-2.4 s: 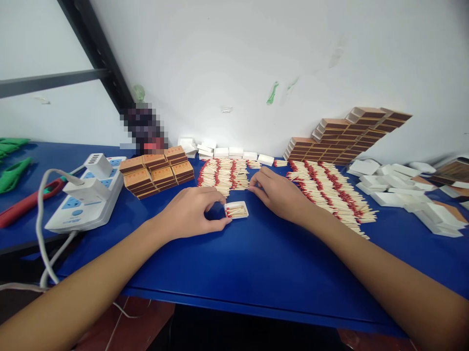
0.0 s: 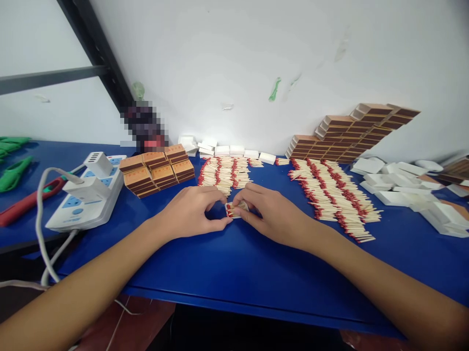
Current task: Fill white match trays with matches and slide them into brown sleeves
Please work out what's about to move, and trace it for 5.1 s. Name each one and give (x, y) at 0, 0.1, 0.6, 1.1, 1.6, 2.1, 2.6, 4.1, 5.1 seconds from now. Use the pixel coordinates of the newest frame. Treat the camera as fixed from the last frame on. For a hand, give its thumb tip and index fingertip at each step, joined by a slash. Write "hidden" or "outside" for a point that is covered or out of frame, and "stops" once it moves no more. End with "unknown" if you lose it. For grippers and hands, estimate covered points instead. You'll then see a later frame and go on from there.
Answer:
right hand: (237, 208)/(234, 208) (234, 211)/(232, 212) (236, 208)/(233, 209) (237, 205)/(235, 208) (248, 188)/(245, 189) (248, 189)/(250, 191) stops

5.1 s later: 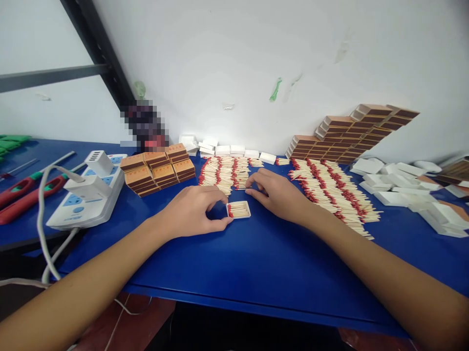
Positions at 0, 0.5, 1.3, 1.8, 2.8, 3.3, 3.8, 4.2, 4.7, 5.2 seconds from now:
small bunch of red-tipped matches: (243, 189) (244, 188) (237, 204) hidden hidden hidden hidden hidden hidden hidden
small bunch of red-tipped matches: hidden hidden hidden (244, 190) (243, 187) (242, 188) (243, 190) (244, 192) (236, 206) hidden
right hand: (249, 190)/(249, 191) (250, 188)/(250, 188) (243, 203)/(247, 206) (250, 189)/(251, 192) (250, 189)/(241, 186) (250, 189)/(241, 185) (249, 189)/(248, 190) (251, 190)/(252, 192) (244, 204)/(244, 207) (254, 186)/(255, 189)

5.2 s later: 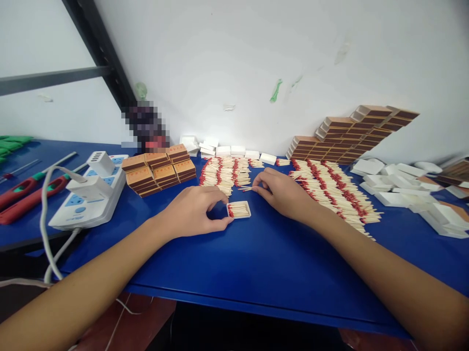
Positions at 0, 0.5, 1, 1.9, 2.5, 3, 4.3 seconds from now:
small bunch of red-tipped matches: (246, 189) (246, 188) (245, 190) (246, 191) (237, 206) hidden hidden
right hand: (255, 187)/(255, 189) (253, 189)/(256, 191) (252, 190)/(254, 192) (253, 190)/(255, 192) (247, 201)/(248, 205) (252, 186)/(252, 188) (252, 186)/(251, 189)

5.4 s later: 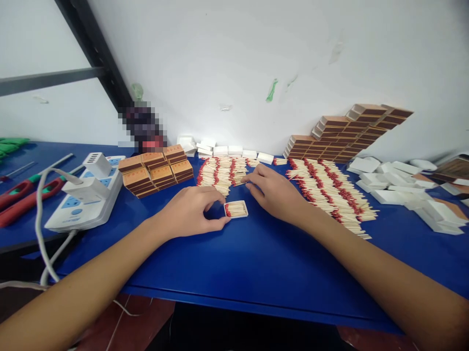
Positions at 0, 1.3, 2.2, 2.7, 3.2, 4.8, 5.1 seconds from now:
brown matchbox sleeve: (370, 109) (370, 109) (370, 109) (370, 109) (370, 109) (373, 94) (372, 98)
small bunch of red-tipped matches: (241, 182) (241, 183) (241, 188) (233, 205) (234, 207) hidden hidden
right hand: (249, 184)/(243, 185) (251, 185)/(246, 186) (248, 186)/(249, 190) (244, 209)/(245, 213) (243, 208)/(241, 211) (374, 107)/(366, 100) (365, 110)/(359, 103)

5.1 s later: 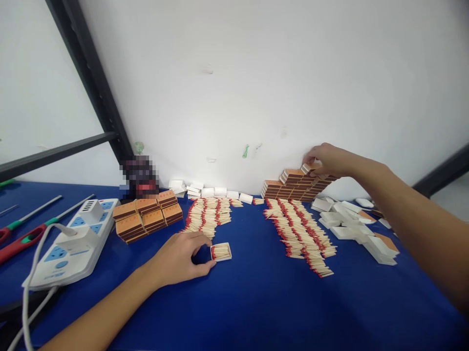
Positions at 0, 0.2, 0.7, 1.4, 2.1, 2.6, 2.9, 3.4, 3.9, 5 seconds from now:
white match tray: (221, 252) (221, 252) (225, 253) (226, 251) (227, 244) hidden hidden hidden hidden hidden
brown matchbox sleeve: (313, 166) (316, 159) (249, 252) (245, 252) (247, 247) (234, 260) (236, 256) (138, 227) (139, 222) (149, 211)
left hand: (212, 261)/(212, 250) (212, 261)/(212, 251) (218, 264)/(216, 253) (218, 262)/(218, 250) (222, 257)/(219, 241) (230, 274)/(223, 250) (230, 272)/(227, 251) (153, 222)/(147, 215) (155, 221)/(155, 208) (164, 211)/(166, 200)
right hand: (313, 169)/(308, 165) (311, 166)/(309, 159) (246, 261)/(239, 244) (239, 262)/(236, 247) (237, 255)/(233, 237) (233, 256)/(221, 238) (234, 254)/(223, 236) (248, 239)/(238, 224) (246, 243)/(234, 232) (246, 244)/(235, 238)

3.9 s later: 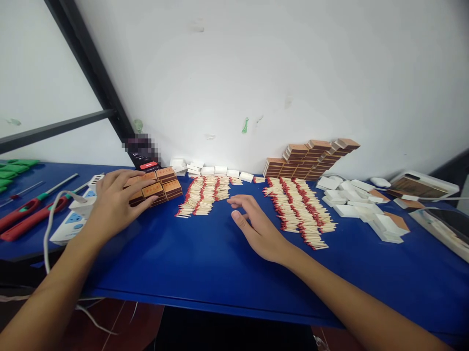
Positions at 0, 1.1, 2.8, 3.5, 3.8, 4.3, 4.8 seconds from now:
brown matchbox sleeve: (134, 191) (143, 183) hidden (128, 181) stops
brown matchbox sleeve: (347, 144) (347, 144) (347, 144) (347, 144) (346, 142) (343, 143) (359, 135)
left hand: (151, 193)/(151, 182) (160, 184)/(163, 176) (167, 168)/(163, 162) (221, 185)/(221, 186) (232, 209)/(234, 212) (226, 203)/(227, 207) (226, 203)/(226, 207)
right hand: (233, 212)/(225, 203) (234, 213)/(225, 209) (235, 214)/(226, 208) (243, 203)/(239, 203) (342, 139)/(351, 136) (329, 147)/(347, 138) (340, 138)/(362, 130)

